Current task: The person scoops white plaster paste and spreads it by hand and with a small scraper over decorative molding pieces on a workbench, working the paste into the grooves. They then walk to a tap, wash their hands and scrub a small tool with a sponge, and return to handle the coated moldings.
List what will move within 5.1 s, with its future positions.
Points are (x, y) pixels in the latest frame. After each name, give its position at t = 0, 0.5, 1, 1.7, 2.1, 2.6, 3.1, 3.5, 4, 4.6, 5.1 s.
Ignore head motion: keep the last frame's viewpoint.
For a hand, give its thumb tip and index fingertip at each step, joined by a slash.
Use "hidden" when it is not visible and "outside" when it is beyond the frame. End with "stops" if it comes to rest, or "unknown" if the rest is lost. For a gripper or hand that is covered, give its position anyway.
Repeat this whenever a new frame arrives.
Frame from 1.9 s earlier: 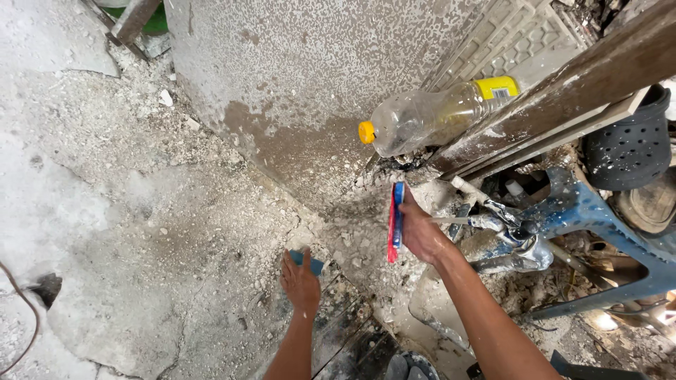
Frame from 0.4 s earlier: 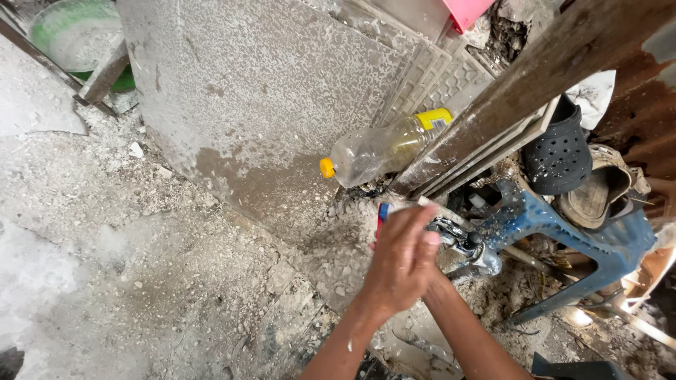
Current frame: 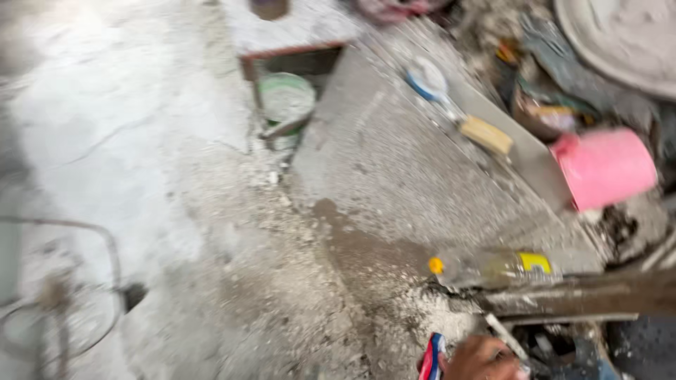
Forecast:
red and blue plastic scrapers: (433, 357) (291, 280) hidden outside outside outside outside outside outside outside outside
left hand: (523, 378)/(514, 362) (314, 315)/(304, 267) outside outside outside outside outside outside outside outside outside
right hand: (418, 311)/(406, 302) (336, 272)/(308, 247) outside/(263, 43) outside outside outside outside outside outside outside outside

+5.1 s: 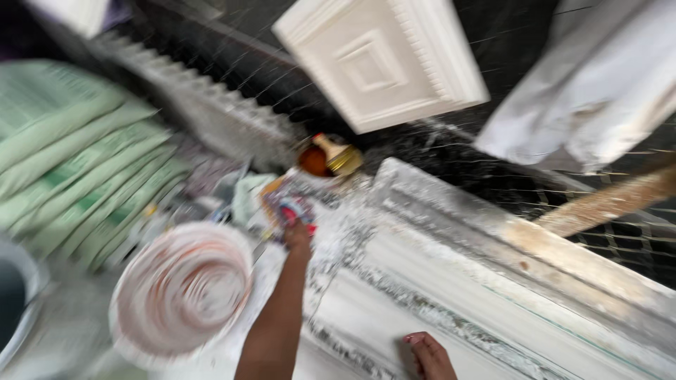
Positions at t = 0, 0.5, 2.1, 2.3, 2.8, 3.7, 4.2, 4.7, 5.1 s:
pale grey cloth: (586, 93) (586, 93) outside outside outside outside outside outside (403, 336)
left hand: (301, 208)/(307, 214) (404, 216)/(396, 196) outside outside outside outside outside outside (473, 350)/(482, 326)
right hand: (415, 334)/(407, 340) (660, 24)/outside outside outside outside outside outside outside outside

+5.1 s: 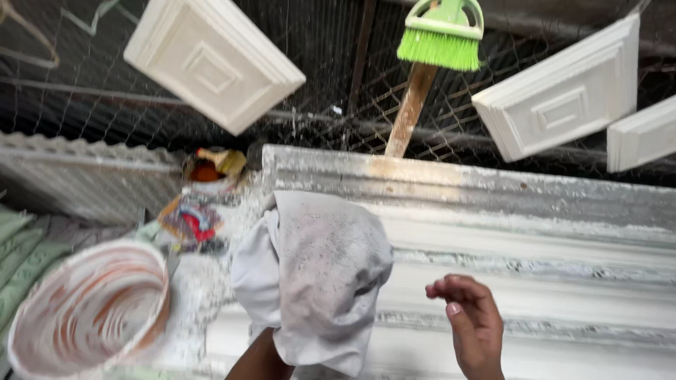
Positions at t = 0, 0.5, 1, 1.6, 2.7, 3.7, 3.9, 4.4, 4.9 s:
pale grey cloth: (315, 277) (385, 39) (371, 71) (353, 115) stops
long white plaster molding: (433, 357) (433, 357) (433, 357) (433, 357) (456, 361) (456, 363) (453, 360) (446, 361) (444, 362)
left hand: (339, 234)/(342, 220) outside unknown
right hand: (452, 304)/(450, 280) (439, 269)/(437, 261) (432, 303)/(425, 299) (403, 365)/(395, 362) outside outside outside outside (457, 359)/(442, 353)

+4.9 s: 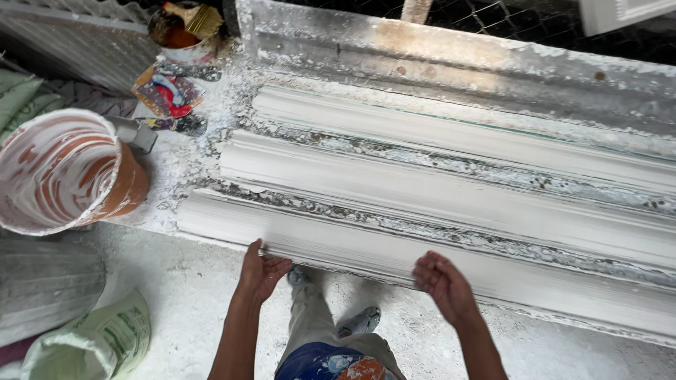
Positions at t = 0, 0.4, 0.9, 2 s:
long white plaster molding: (423, 264) (389, 264) stops
long white plaster molding: (444, 205) (444, 205) (406, 189) (449, 178)
left hand: (261, 239)/(283, 249) (224, 186)/(223, 189) (235, 198)/(230, 201) (366, 229)/(362, 210)
right hand: (440, 263)/(427, 255) (434, 226)/(424, 224) (434, 233)/(428, 240) (424, 243)/(428, 240)

